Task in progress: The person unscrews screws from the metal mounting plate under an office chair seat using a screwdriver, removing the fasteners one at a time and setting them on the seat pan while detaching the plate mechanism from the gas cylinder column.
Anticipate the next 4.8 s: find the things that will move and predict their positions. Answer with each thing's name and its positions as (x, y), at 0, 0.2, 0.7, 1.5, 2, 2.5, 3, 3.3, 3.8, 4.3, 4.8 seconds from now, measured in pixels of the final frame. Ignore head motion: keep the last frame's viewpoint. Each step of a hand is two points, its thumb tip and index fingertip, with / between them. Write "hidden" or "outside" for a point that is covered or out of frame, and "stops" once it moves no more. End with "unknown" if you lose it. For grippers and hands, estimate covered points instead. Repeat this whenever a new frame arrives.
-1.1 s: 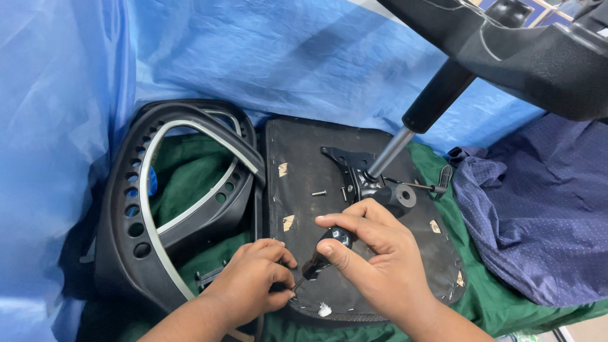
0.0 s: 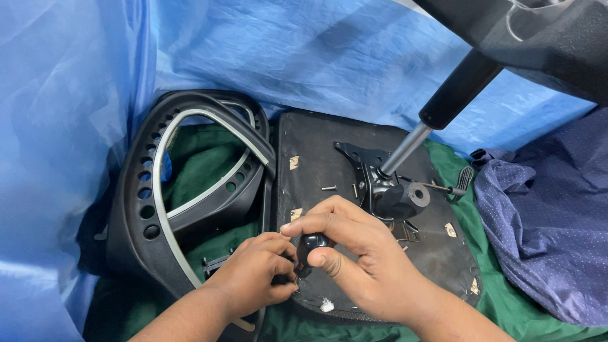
black-handled screwdriver: (308, 256) (319, 259) (327, 269) (316, 262) (325, 261) (330, 257) (325, 261) (323, 262) (322, 257) (325, 257) (325, 262)
left hand: (290, 292)/(288, 284) (291, 290)/(293, 281) (293, 292)/(291, 285) (294, 287)/(292, 281) (295, 287)/(287, 283) (295, 291)/(287, 290) (297, 295)/(287, 291) (297, 295)/(301, 283) (297, 294)/(299, 282) stops
right hand: (310, 256)/(292, 233) (339, 234)/(327, 249) (343, 223)/(336, 265) (320, 216)/(312, 218) (322, 206)/(311, 205) (329, 222)/(356, 243) (315, 236)/(346, 250) (310, 230)/(336, 252) (328, 217)/(333, 221) (315, 237)/(338, 231) (317, 243)/(322, 234)

